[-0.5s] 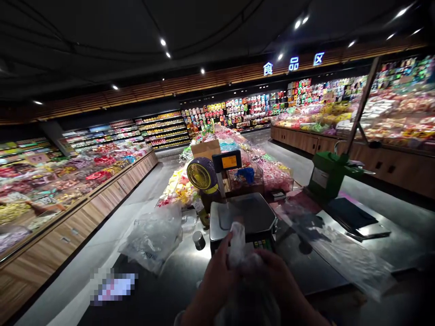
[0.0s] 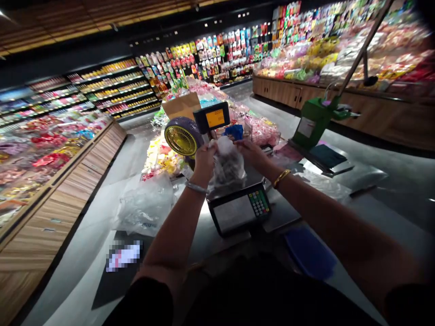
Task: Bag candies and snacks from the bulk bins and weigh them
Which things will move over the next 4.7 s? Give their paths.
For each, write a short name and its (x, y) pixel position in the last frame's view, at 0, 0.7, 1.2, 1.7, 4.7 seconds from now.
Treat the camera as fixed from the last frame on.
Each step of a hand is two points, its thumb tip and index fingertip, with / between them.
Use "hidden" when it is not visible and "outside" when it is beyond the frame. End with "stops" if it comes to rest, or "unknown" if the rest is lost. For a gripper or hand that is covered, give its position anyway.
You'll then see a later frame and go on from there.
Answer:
clear plastic bag of dark snacks: (228, 166) (231, 170) (230, 171) (230, 171) (221, 189)
left hand: (217, 144)/(219, 149) (215, 173)/(210, 162) (221, 202)/(211, 188) (233, 219)/(223, 205) (191, 162)/(194, 161)
right hand: (237, 149)/(234, 146) (269, 206)/(272, 198) (258, 206)/(269, 195) (263, 209)/(275, 193) (260, 188)/(262, 191)

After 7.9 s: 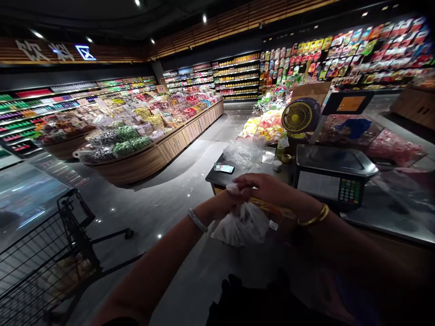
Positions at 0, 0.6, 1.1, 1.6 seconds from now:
clear plastic bag of dark snacks: (241, 224) (224, 237) (217, 231) (160, 234)
small white price label: (273, 225) (256, 238) (242, 248) (186, 253)
right hand: (243, 191)/(233, 187) (232, 208)/(230, 201) (202, 205)/(198, 199) (145, 201)/(155, 198)

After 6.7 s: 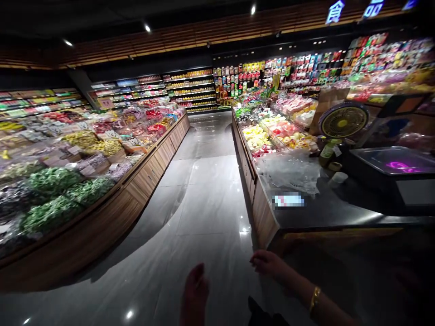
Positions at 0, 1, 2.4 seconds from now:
clear plastic bag: (292, 175) (292, 175) (230, 158)
left hand: (206, 272)/(201, 264) (217, 166)/(217, 171) (227, 128)/(224, 131)
right hand: (251, 261)/(252, 264) (271, 160)/(281, 156) (236, 142)/(236, 141)

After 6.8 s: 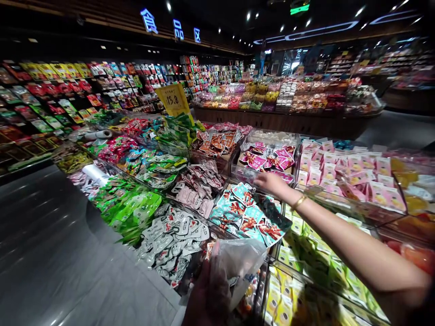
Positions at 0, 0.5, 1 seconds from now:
right hand: (254, 183)/(253, 184) (243, 163)/(249, 155) (253, 153)/(251, 148)

